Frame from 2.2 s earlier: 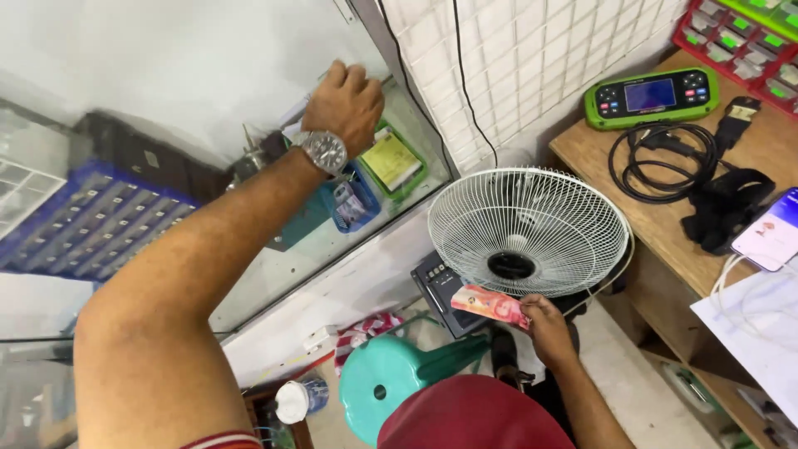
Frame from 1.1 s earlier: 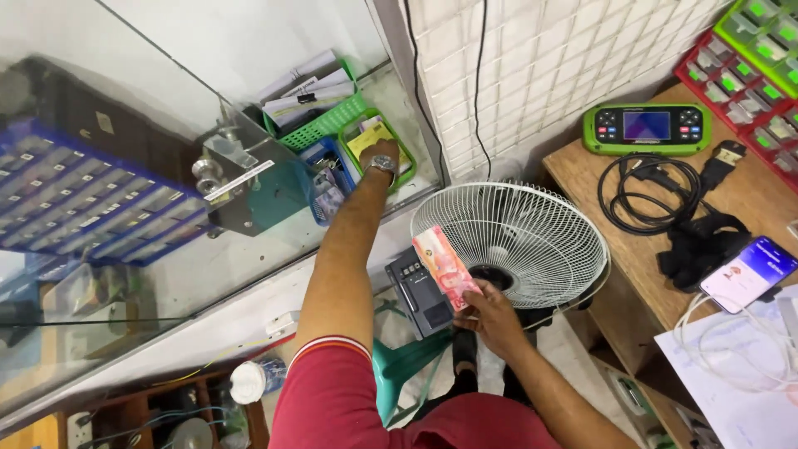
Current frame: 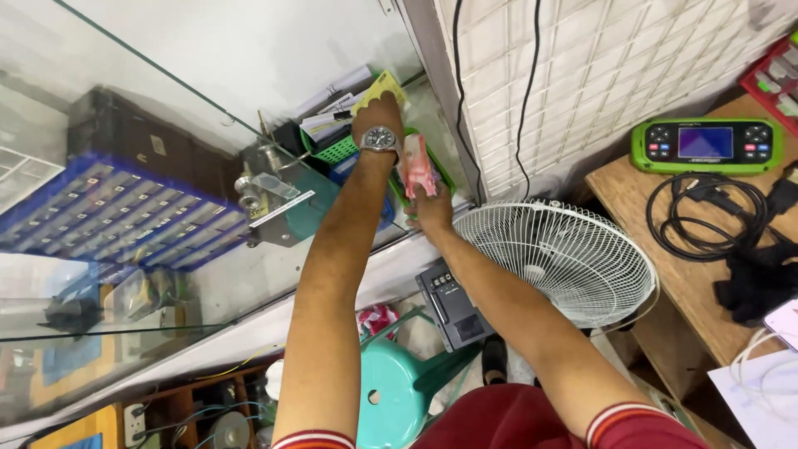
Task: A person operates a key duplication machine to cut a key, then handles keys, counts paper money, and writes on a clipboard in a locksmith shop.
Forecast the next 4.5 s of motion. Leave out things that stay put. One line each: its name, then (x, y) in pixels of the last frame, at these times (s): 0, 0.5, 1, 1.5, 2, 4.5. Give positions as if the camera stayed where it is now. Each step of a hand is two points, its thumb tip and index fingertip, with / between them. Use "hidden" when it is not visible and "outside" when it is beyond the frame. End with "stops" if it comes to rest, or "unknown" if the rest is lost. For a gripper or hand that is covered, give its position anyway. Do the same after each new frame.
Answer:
red banknote: (418, 165) (428, 192) hidden hidden hidden hidden
yellow paper pad: (380, 94) (409, 119) (399, 159) (402, 182) (402, 182) hidden
sliding glass cabinet door: (156, 193) (156, 193) (156, 193) (156, 193) (236, 160) hidden
left hand: (389, 116)/(390, 112) (419, 146)/(419, 134) (417, 179)/(419, 165) (311, 232)/(269, 220) (277, 201)/(253, 188) unknown
right hand: (420, 191)/(435, 184) (488, 347)/(479, 342) (531, 347)/(522, 343) (433, 303)/(426, 291) (514, 342)/(504, 340) outside

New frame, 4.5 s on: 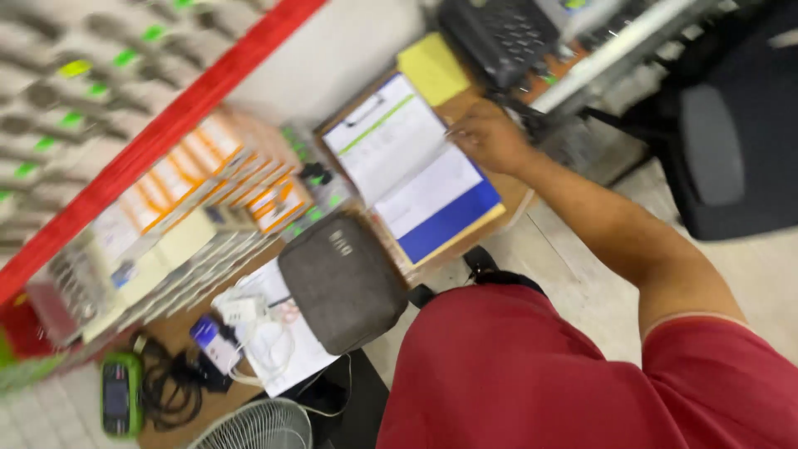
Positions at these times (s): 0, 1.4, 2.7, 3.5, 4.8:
ballpoint pen: hidden (398, 173) (380, 164) (380, 164) (393, 160)
white clipboard cover sheet: (389, 143) (361, 128) (345, 107) (352, 109) (353, 110)
right hand: (446, 145)/(443, 138) (394, 184)/(407, 188) (361, 158)/(376, 171) (362, 158)/(376, 171) (373, 151)/(386, 166)

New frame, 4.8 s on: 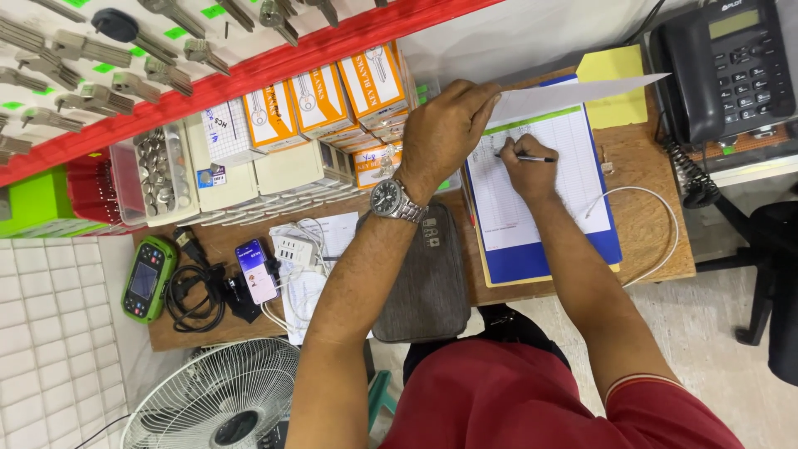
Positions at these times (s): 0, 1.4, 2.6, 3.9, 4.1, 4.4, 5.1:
ballpoint pen: (527, 157) (542, 153) (554, 148) (559, 147) (560, 147) stops
right hand: (509, 138)/(516, 161) (530, 135)/(532, 153) (540, 131)/(542, 149) (546, 131)/(547, 150) stops

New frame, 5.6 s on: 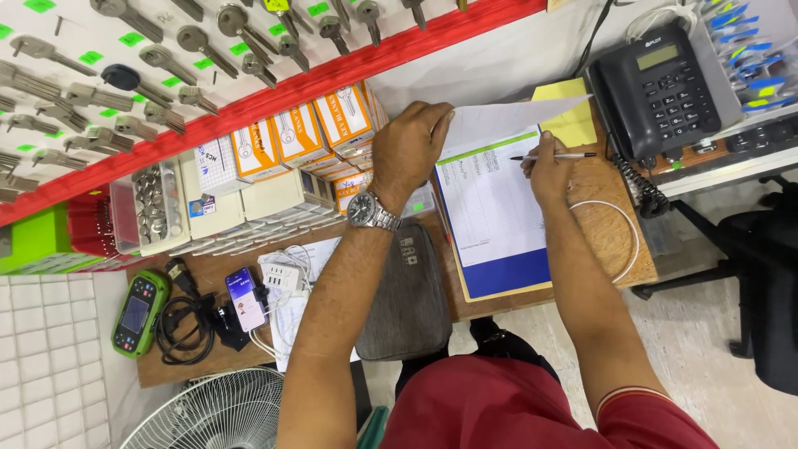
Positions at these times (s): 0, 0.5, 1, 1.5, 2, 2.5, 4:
ballpoint pen: (551, 156) (511, 157) (508, 156) (514, 173) (541, 203) (521, 203) (510, 148)
white clipboard cover sheet: (505, 122) (498, 112) (497, 116) (501, 125) (502, 137) (490, 128) (484, 117)
left hand: (449, 115)/(454, 109) (439, 112)/(439, 110) (440, 113)/(438, 110) (445, 119)/(443, 116) (443, 128)/(442, 123) (433, 128)/(432, 123) (428, 118)/(425, 114)
right hand: (546, 133)/(531, 155) (493, 149)/(499, 153) (490, 151)/(497, 155) (497, 173)/(504, 176) (518, 195)/(525, 218) (505, 196)/(509, 205) (498, 153)/(491, 154)

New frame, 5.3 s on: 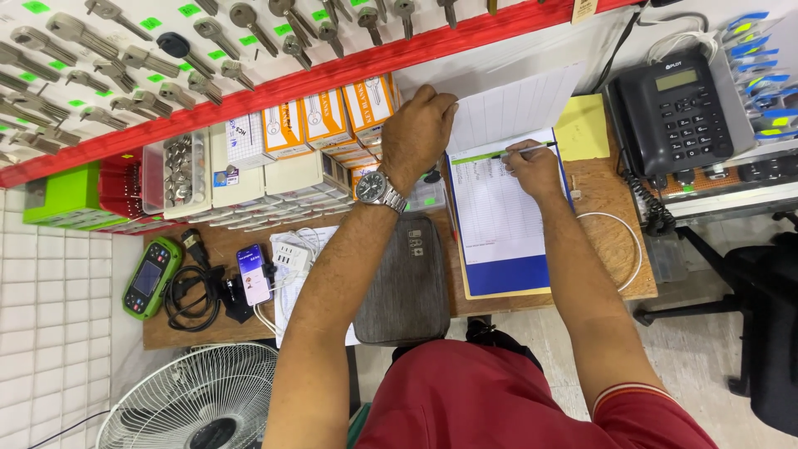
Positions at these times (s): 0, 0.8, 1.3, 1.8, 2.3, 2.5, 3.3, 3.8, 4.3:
white clipboard cover sheet: (511, 110) (513, 113) (511, 112) (511, 102) (514, 113) (513, 113) (515, 118) outside hidden
left hand: (454, 107)/(454, 105) (455, 109)/(455, 106) (455, 110)/(454, 107) (455, 109)/(455, 107) (456, 107)/(456, 104) (457, 107)/(457, 103) (462, 130)/(461, 123) outside outside
right hand: (513, 157)/(506, 152) (514, 158)/(508, 154) (515, 159)/(509, 156) (515, 161)/(509, 158) (513, 161)/(507, 159) (515, 162)/(510, 160) (527, 167)/(520, 176) (453, 273)/(491, 278) outside

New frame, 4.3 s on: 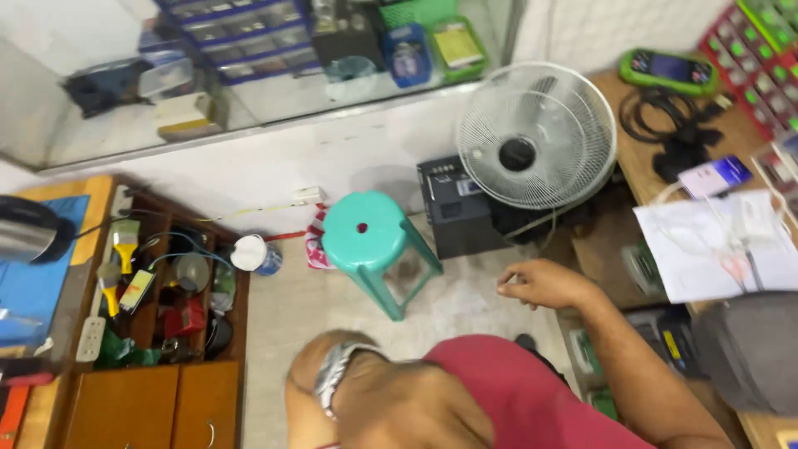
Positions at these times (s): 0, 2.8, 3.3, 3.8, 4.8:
stack of banknotes: hidden (451, 52) (463, 46) (463, 32) (327, 204)
right hand: (503, 285)/(506, 283) (442, 43)/(452, 40) (456, 47)/(467, 51) (482, 38)/(479, 43) (350, 181)/(338, 169)

